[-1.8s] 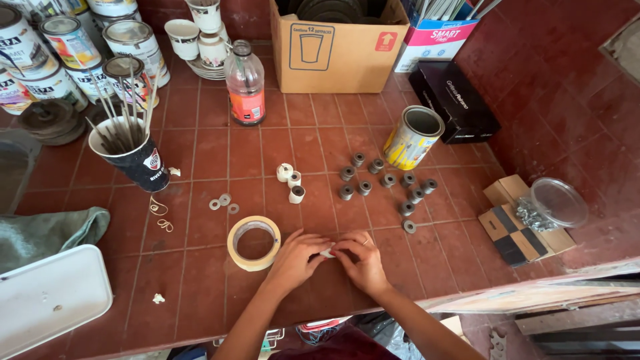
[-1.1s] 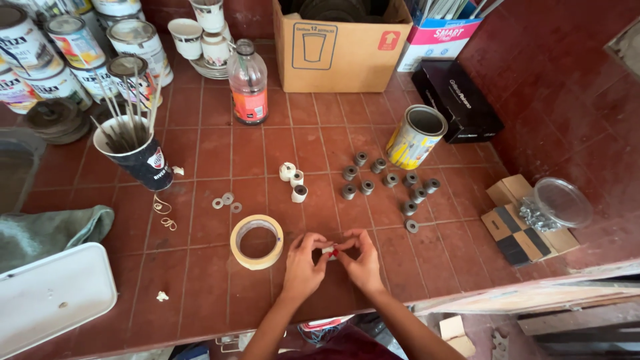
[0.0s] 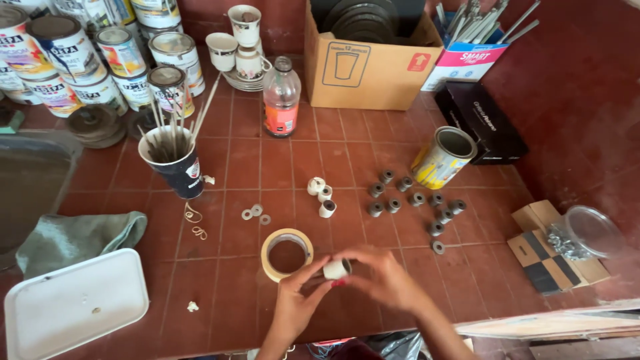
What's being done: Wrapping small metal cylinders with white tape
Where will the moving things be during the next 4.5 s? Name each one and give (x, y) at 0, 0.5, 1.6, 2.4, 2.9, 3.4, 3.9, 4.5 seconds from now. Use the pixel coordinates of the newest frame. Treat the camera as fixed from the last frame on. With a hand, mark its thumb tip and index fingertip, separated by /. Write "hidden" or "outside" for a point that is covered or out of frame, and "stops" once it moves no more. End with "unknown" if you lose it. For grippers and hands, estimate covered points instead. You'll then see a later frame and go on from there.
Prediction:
masking tape roll: (287, 254) (287, 254) (302, 254) (353, 243) (364, 247) (381, 259) (321, 304) (297, 301)
small tape-wrapped metal cylinder: (337, 269) (302, 210) stops
left hand: (332, 284)/(329, 258) (269, 291)/(254, 266) (279, 265)/(273, 256) (293, 256)/(286, 262) (287, 263)/(279, 264) (352, 286)/(346, 270) (341, 293)/(324, 303) (318, 270)/(324, 282)
right hand: (340, 281)/(334, 258) (306, 217)/(302, 204) (288, 288)/(296, 272) (338, 270)/(348, 239) (350, 268)/(350, 260) (356, 277)/(364, 278) (353, 291)/(357, 290) (340, 241)/(333, 236)

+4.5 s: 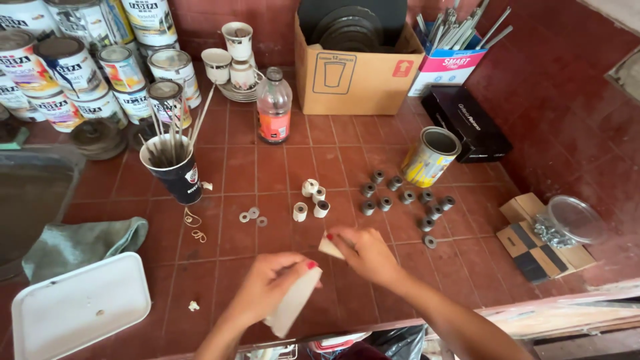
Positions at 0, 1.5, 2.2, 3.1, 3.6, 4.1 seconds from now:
masking tape roll: (294, 299) (264, 261) stops
strip of white tape: (331, 247) (321, 235) (338, 253) (335, 268) (331, 271) (325, 270)
left hand: (313, 265)/(319, 276) (302, 280)/(279, 231) (330, 256)/(327, 249) (329, 274)/(325, 264) (325, 276)/(321, 266) (321, 275)/(316, 265)
right hand: (334, 239)/(328, 235) (326, 238)/(332, 216) (393, 200)/(391, 198) (377, 206)/(382, 203) (380, 207)/(381, 206) (377, 210)/(383, 195)

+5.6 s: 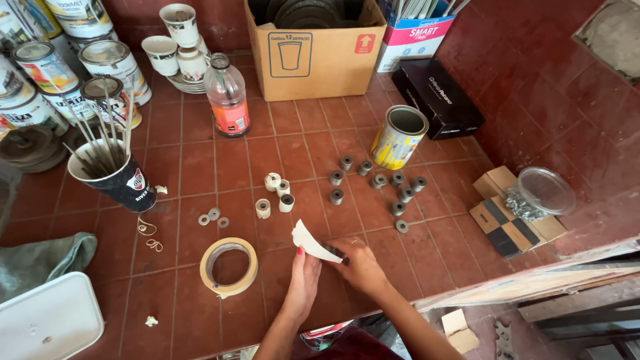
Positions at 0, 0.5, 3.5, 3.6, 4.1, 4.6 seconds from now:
small metal cylinder: (338, 256) hidden (304, 250) (309, 252) (318, 247) (317, 243)
left hand: (300, 248)/(320, 235) (307, 249)/(320, 236) (314, 250)/(312, 238) (319, 254)/(316, 241) (317, 238)/(321, 233) (320, 239)/(322, 232)

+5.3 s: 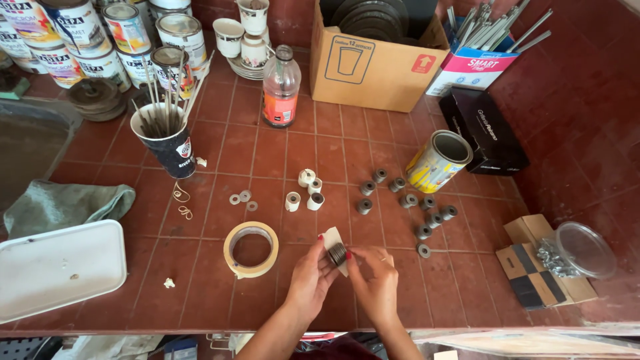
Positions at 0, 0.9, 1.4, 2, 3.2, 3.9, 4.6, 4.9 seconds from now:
small metal cylinder: (338, 254) (340, 255) (337, 273) (340, 277) (349, 277) (347, 277) (349, 286) (354, 295)
strip of white tape: (334, 245) (336, 254) (337, 274) (347, 282) (349, 286) (348, 283) hidden hidden
left hand: (323, 240)/(338, 241) (329, 255)/(335, 252) (325, 267)/(322, 264) (340, 277)/(335, 266) (346, 289)/(343, 265) (346, 286)/(341, 261) (344, 297)/(341, 277) (356, 307)/(350, 291)
right hand: (349, 259)/(348, 252) (339, 265)/(347, 252) (335, 282)/(340, 266) (339, 284)/(342, 267) (354, 275)/(342, 259) (349, 276)/(346, 268) (356, 297)/(352, 280) (356, 299)/(356, 290)

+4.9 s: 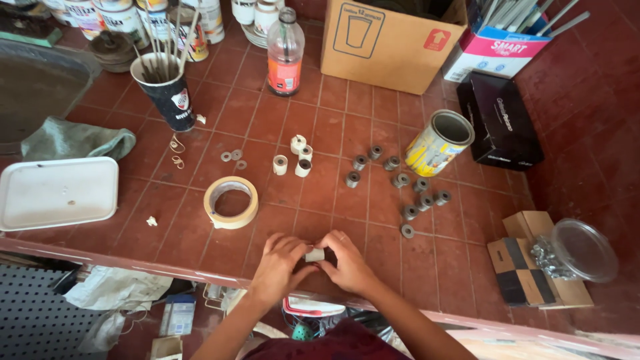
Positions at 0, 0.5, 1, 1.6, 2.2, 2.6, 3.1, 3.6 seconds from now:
masking tape roll: (231, 202) (231, 202) (231, 202) (231, 202) (228, 202) (251, 210) (301, 212) (315, 209)
small metal cylinder: (315, 255) (311, 235) (282, 214) (269, 138) stops
left hand: (317, 268)/(312, 252) (308, 250)/(303, 222) (277, 226)/(275, 205) (218, 229)/(211, 204) (230, 240)/(219, 227) (222, 216)/(222, 213) (235, 194)/(240, 196) (233, 193)/(235, 194)
right hand: (319, 261)/(319, 251) (316, 247)/(314, 228) (284, 225)/(283, 206) (274, 146)/(268, 136) (226, 225)/(223, 200) (229, 229)/(241, 222) (275, 226)/(294, 198) (290, 224)/(291, 211)

